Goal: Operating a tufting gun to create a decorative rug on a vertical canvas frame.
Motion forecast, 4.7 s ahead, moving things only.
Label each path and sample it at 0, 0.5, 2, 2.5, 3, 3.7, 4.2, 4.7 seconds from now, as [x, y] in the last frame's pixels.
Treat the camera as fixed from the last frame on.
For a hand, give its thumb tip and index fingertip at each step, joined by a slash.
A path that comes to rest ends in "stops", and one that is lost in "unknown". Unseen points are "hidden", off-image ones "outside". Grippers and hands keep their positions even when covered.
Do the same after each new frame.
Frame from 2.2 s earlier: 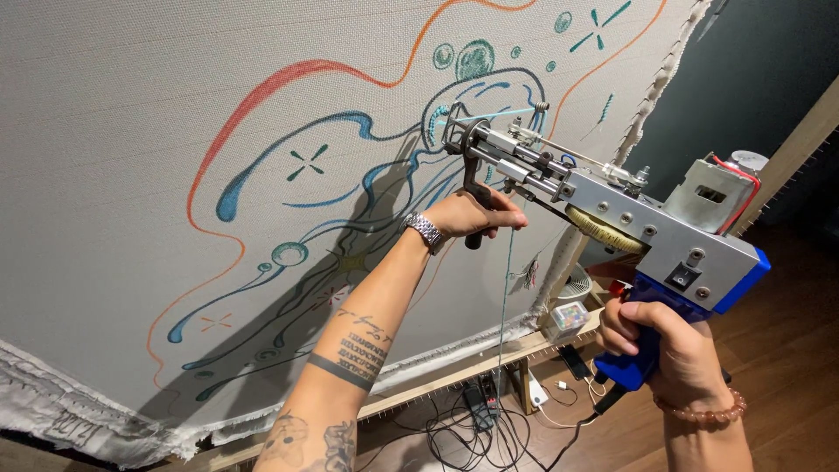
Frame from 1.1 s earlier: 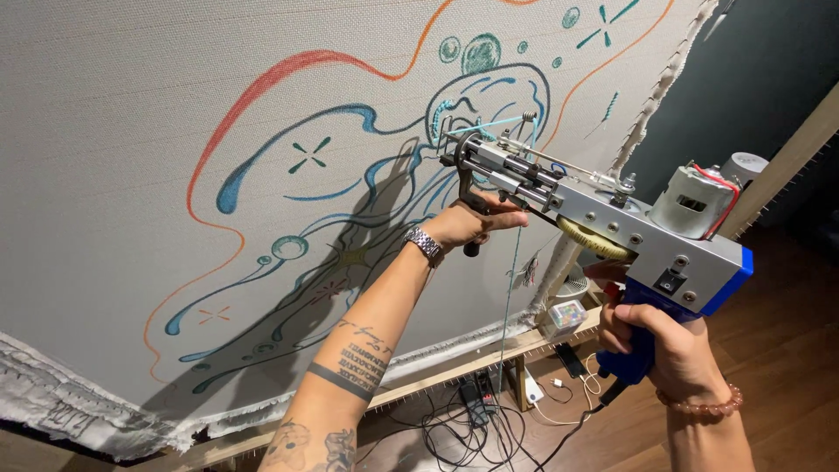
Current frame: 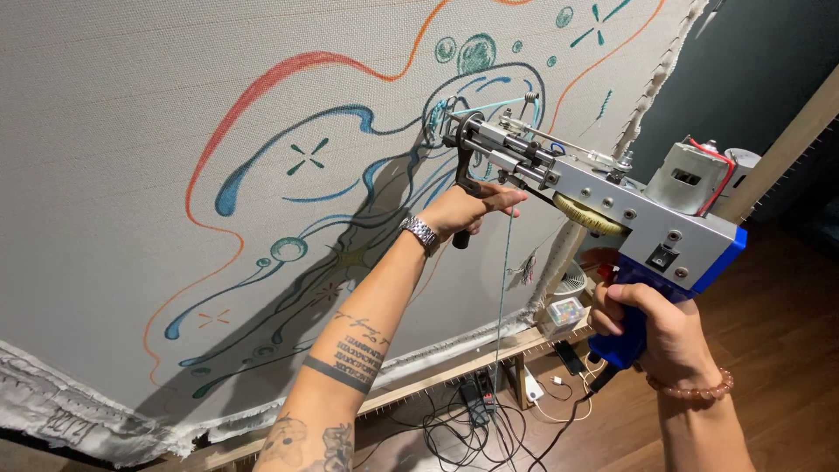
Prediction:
silver and blue tufting gun: [600, 201] [585, 192] [581, 196] [584, 199] [580, 196] [584, 198] stops
left hand: [517, 195]/[522, 203] [507, 188]/[509, 195] [466, 186]/[441, 200] stops
right hand: [620, 294]/[615, 297] [598, 286]/[581, 259] [580, 296]/[591, 305] [579, 293]/[589, 309] [579, 296]/[596, 310] [587, 297]/[569, 264] [589, 300]/[571, 267] [591, 298]/[575, 273]

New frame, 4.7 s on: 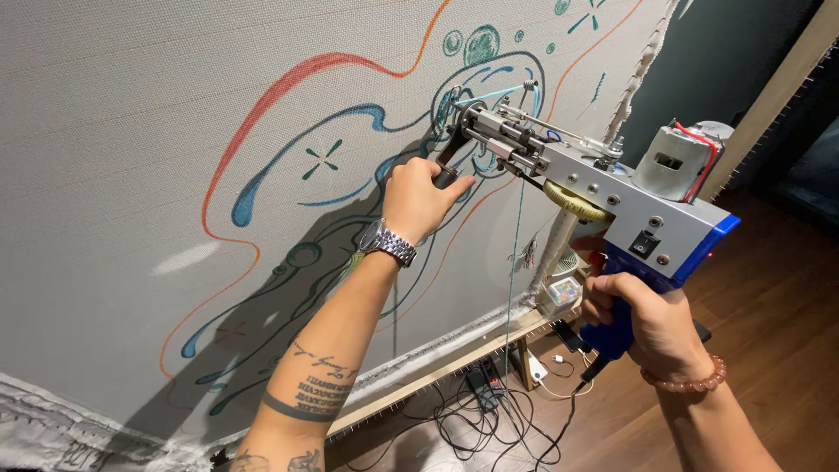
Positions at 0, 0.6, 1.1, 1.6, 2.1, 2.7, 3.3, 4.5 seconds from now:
silver and blue tufting gun: [587, 185] [543, 173] [533, 169] [538, 161] [548, 167] [550, 164] [540, 168] [557, 166]
left hand: [471, 179]/[439, 199] [438, 164]/[416, 180] [421, 150]/[401, 161] [413, 147]/[396, 143] [401, 112]/[400, 122] [405, 110]/[402, 120] [414, 147]/[396, 147] [407, 123]/[408, 131]
right hand: [602, 282]/[583, 259] [555, 262]/[564, 268] [524, 256]/[520, 260] [511, 247]/[509, 226] [524, 236]/[520, 222] [531, 227]/[515, 202] [526, 254]/[513, 236] [540, 231]/[522, 207]

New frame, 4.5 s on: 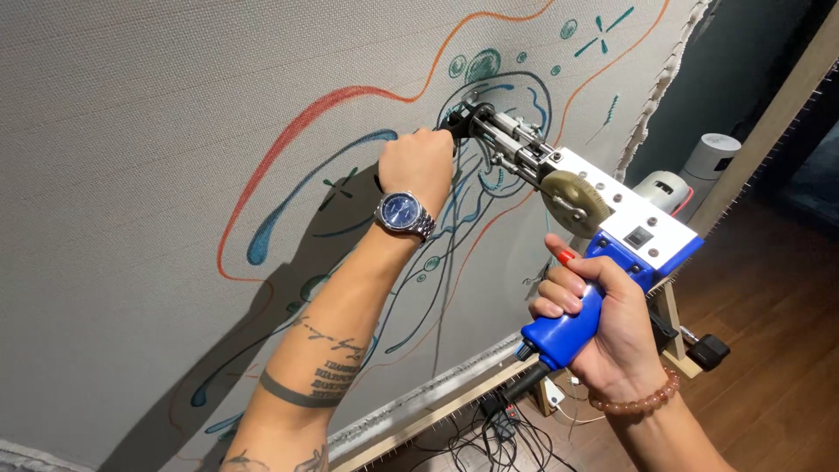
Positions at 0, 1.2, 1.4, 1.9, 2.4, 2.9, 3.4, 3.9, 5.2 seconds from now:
silver and blue tufting gun: [585, 195] [701, 222] [723, 222] [745, 201] [738, 205] [747, 212] [770, 211] [716, 220] [679, 242]
left hand: [430, 151]/[430, 159] [571, 239]/[589, 223] [584, 229]/[580, 206] [471, 146]/[479, 145] [484, 151]/[488, 154] [487, 160]/[486, 167] [503, 179]/[505, 180] [581, 261]/[574, 220] [595, 269]/[577, 273]
right hand: [575, 262]/[554, 236] [729, 315]/[683, 281] [752, 308]/[701, 277] [769, 289]/[783, 309] [767, 293]/[784, 316] [788, 302]/[803, 325] [816, 299]/[787, 271] [780, 299]/[731, 282] [730, 308]/[706, 289]

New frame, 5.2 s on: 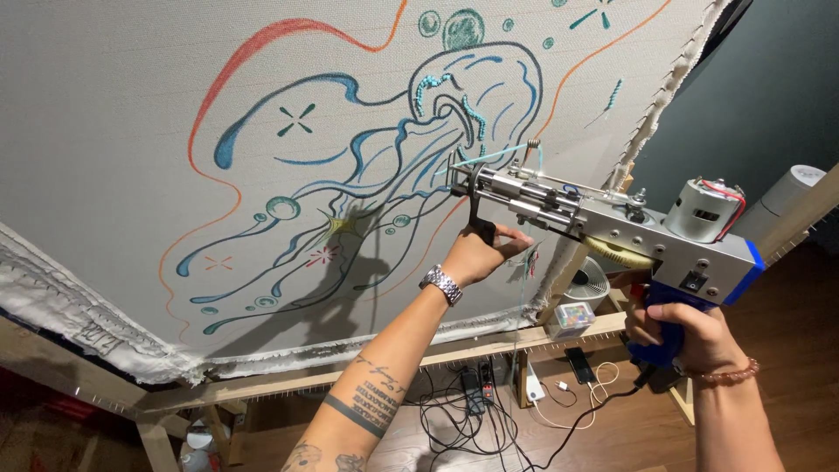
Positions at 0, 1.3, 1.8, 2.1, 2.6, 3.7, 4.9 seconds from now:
silver and blue tufting gun: [625, 236] [596, 183] [546, 160] [537, 165] [530, 154] [539, 147] [532, 162]
left hand: [531, 243]/[521, 247] [526, 183]/[509, 183] [492, 153]/[488, 158] [449, 145]/[441, 147] [456, 123]/[435, 137] [440, 116]/[415, 131] [453, 117]/[431, 146]
right hand: [660, 315]/[643, 292] [636, 274]/[636, 246] [592, 245]/[599, 211] [588, 253]/[579, 185] [565, 235]/[577, 220] [554, 231]/[558, 219] [570, 250]/[576, 217]

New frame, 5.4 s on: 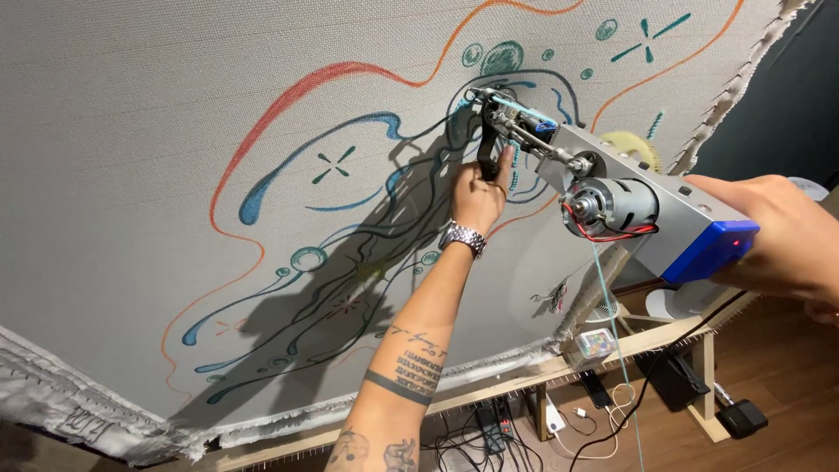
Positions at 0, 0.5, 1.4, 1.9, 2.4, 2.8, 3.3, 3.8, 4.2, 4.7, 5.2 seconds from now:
silver and blue tufting gun: [606, 173] [612, 180] [610, 169] [697, 243] [673, 279] [549, 280] [492, 296] [496, 303] [476, 305] [473, 315] [487, 315]
left hand: [498, 160]/[499, 174] [532, 159]/[527, 166] [549, 159]/[554, 166] [552, 197]/[548, 203] [552, 256]/[549, 267] [449, 299]/[455, 312] [396, 306]/[395, 315] [394, 288]/[393, 299] [370, 312]/[367, 323] [393, 297]/[391, 311] [399, 305]/[397, 322]
right hand: [705, 266]/[679, 203] [757, 235]/[677, 164] [752, 177]/[704, 129] [795, 261]/[754, 202] [754, 323]/[720, 305] [701, 211]/[624, 211] [526, 135]/[525, 131] [505, 167]/[502, 137] [500, 164]/[508, 116] [498, 167]/[499, 126] [581, 219]/[537, 227]

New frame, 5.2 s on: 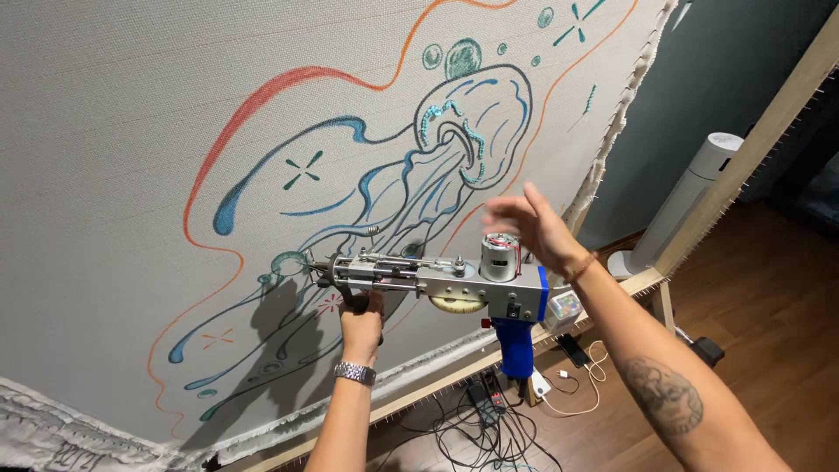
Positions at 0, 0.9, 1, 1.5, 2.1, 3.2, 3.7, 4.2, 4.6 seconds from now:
silver and blue tufting gun: [461, 288] [710, 195] [739, 181] [735, 144] [728, 148] [700, 86] [669, 106] [652, 98] [666, 75]
metal scissors: hidden outside outside outside outside outside outside [674, 2] [576, 138]
left hand: [379, 293]/[378, 309] [631, 206]/[610, 229] [676, 178]/[654, 194] [770, 42]/[743, 63] [737, 19]/[732, 33] [767, 17]/[713, 4] [742, 35]/[694, 18] [706, 26]/[669, 44] [559, 174]/[570, 158]
right hand: [530, 185]/[493, 200] [741, 224]/[681, 248] [759, 212]/[699, 234] [736, 187]/[697, 196] [732, 195]/[703, 208] [701, 133]/[673, 150] [674, 146]/[646, 164] [654, 139]/[622, 162] [662, 143]/[683, 134]

